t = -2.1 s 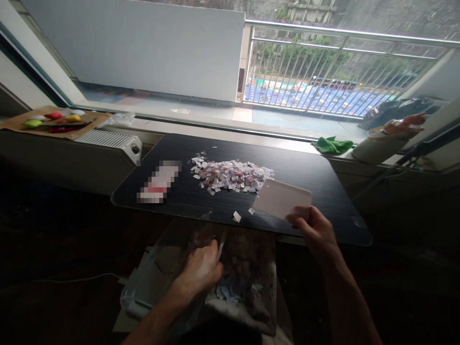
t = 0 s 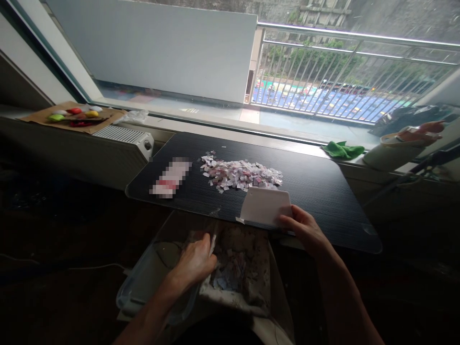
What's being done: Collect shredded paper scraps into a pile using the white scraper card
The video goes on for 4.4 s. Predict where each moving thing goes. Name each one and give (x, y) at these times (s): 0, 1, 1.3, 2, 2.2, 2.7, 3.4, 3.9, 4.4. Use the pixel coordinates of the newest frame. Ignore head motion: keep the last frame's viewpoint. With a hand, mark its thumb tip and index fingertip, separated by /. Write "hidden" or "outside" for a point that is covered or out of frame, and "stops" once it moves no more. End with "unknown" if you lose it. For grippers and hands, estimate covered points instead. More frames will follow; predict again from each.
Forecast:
white scraper card: (266, 208) (267, 209) (265, 208) (280, 206) (295, 203) (292, 203) (299, 203) (295, 203) (277, 208)
patterned fabric-lined bin: (236, 268) (236, 267) (236, 267) (242, 278) (242, 272) (228, 266) (237, 280) (244, 278) (253, 277)
left hand: (207, 256)/(209, 249) (206, 256)/(209, 249) (206, 257)/(209, 249) (214, 260)/(217, 245) (212, 260)/(216, 246) (206, 244)/(205, 241) (212, 256)/(215, 242) (221, 255)/(224, 238) (228, 259)/(229, 237)
right hand: (279, 217)/(277, 211) (279, 219)/(278, 215) (278, 218)/(277, 215) (292, 215)/(291, 217) (303, 212)/(303, 214) (299, 213)/(301, 217) (305, 211)/(305, 210) (301, 212)/(301, 210) (285, 218)/(286, 216)

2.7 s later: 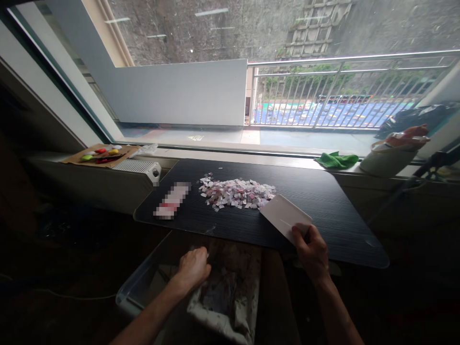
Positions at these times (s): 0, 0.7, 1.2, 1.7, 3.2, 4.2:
white scraper card: (285, 218) (292, 217) (288, 217) (270, 223) (284, 212) (270, 208)
patterned fabric-lined bin: (227, 288) (235, 303) (243, 302) (252, 300) (237, 297) (237, 295)
left hand: (204, 264)/(204, 261) (209, 276)/(213, 262) (218, 276)/(223, 257) (225, 280)/(227, 256) (207, 271)/(211, 264) (210, 271)/(214, 267)
right hand: (293, 227)/(297, 232) (297, 225)/(300, 223) (294, 226)/(296, 224) (277, 233)/(280, 231) (294, 221)/(296, 219) (275, 212)/(277, 211)

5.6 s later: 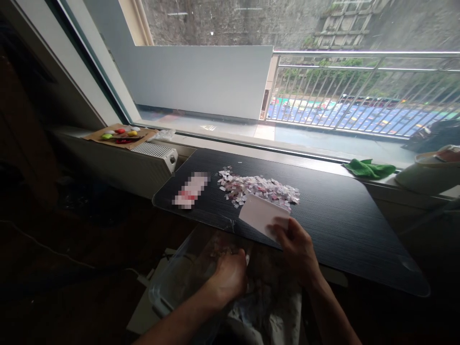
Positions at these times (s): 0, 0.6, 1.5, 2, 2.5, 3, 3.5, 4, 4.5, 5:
white scraper card: (264, 217) (299, 215) (310, 216) (308, 218) (321, 223) (305, 219) (292, 220) (306, 234) (297, 239) (300, 224)
patterned fabric-lined bin: (266, 302) (261, 301) (244, 288) (244, 288) (243, 291) (243, 289) (244, 290) (247, 286) (251, 286) (251, 285)
left hand: (239, 275)/(242, 260) (231, 272)/(234, 260) (218, 262)/(219, 258) (218, 262)/(220, 259) (218, 262)/(220, 258) (218, 262)/(220, 258) (220, 262)/(221, 259) (224, 259)/(224, 258) stops
right hand: (272, 226)/(272, 223) (306, 227)/(309, 221) (319, 227)/(320, 223) (322, 228)/(321, 224) (330, 233)/(331, 229) (318, 230)/(317, 227) (306, 226)/(305, 224) (317, 242)/(316, 240) (311, 247)/(308, 245) (309, 232)/(309, 230)

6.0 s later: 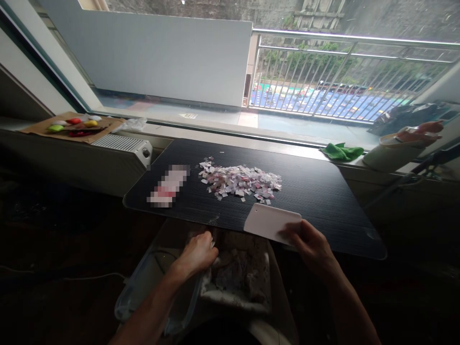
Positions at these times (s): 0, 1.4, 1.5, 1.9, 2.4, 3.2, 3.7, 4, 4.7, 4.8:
white scraper card: (272, 223) (284, 200) (277, 200) (280, 199) (284, 207) (286, 210) (276, 205) (258, 197) (247, 212) (248, 211)
patterned fabric-lined bin: (237, 272) (239, 279) (239, 278) (235, 278) (238, 279) (238, 279) (237, 280) (239, 280) (248, 285) (248, 285)
left hand: (211, 249)/(210, 248) (212, 257)/(215, 249) (211, 256)/(214, 249) (209, 254)/(212, 251) (210, 254)/(212, 252) (211, 256)/(213, 251) (211, 257)/(214, 252) (211, 259)/(216, 248) (222, 267)/(226, 249) (221, 266)/(225, 249)
right hand: (286, 231)/(284, 228) (293, 208)/(292, 206) (291, 208)/(290, 205) (291, 208)/(291, 206) (293, 214)/(293, 213) (295, 218)/(295, 216) (287, 214)/(286, 212) (269, 206)/(268, 204) (259, 219)/(259, 218) (258, 218)/(259, 218)

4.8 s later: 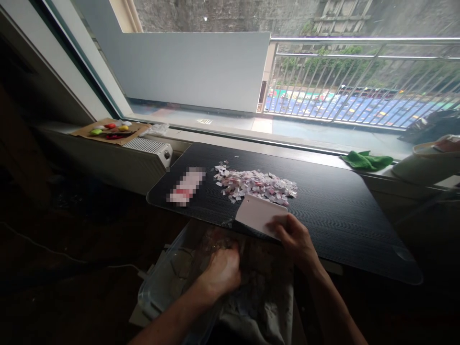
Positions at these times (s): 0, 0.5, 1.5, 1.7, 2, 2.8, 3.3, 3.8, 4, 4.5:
white scraper card: (262, 216) (268, 215) (285, 232) (286, 235) (288, 232) (314, 236) (306, 216) (295, 211) (286, 217) (288, 225)
patterned fabric-lined bin: (259, 292) (256, 292) (229, 276) (227, 276) (232, 282) (246, 297) (247, 289) (244, 288) stops
left hand: (232, 269)/(236, 253) (228, 269)/(233, 252) (207, 254)/(207, 251) (210, 250)/(209, 246) (208, 269)/(209, 256) (211, 270)/(216, 259) (215, 269)/(219, 245) (216, 269)/(219, 246) (215, 268)/(218, 245) (214, 265)/(217, 245)
right hand: (272, 224)/(272, 224) (280, 223)/(279, 221) (298, 245)/(296, 242) (299, 247)/(297, 245) (301, 244)/(299, 240) (325, 250)/(325, 245) (315, 226)/(316, 224) (306, 219)/(305, 217) (302, 222)/(299, 219) (303, 232)/(298, 226)

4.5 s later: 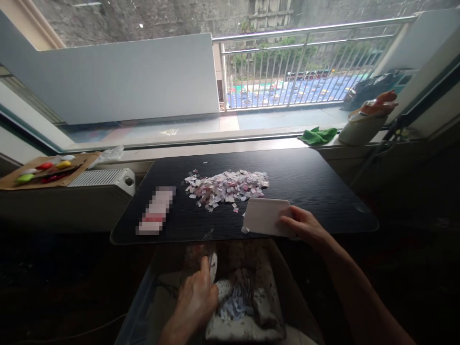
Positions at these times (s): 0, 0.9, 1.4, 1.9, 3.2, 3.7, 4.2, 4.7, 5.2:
white scraper card: (267, 217) (258, 196) (254, 206) (261, 213) (285, 193) (276, 194) (276, 193) (257, 204) (252, 209)
patterned fabric-lined bin: (244, 291) (243, 293) (244, 292) (244, 293) (243, 293) (243, 292) (243, 293) (245, 292) (254, 294)
left hand: (208, 284)/(207, 260) (207, 283)/(208, 265) (208, 283)/(207, 262) (208, 284)/(208, 266) (207, 284)/(205, 260) (208, 283)/(207, 259) (208, 283)/(207, 259) (210, 284)/(209, 261) (220, 290)/(218, 260)
right hand: (280, 219)/(276, 215) (270, 201)/(267, 197) (267, 208)/(264, 204) (273, 215)/(270, 211) (295, 200)/(295, 198) (288, 199)/(288, 196) (284, 199)/(284, 197) (270, 207)/(269, 205) (262, 215)/(261, 213)

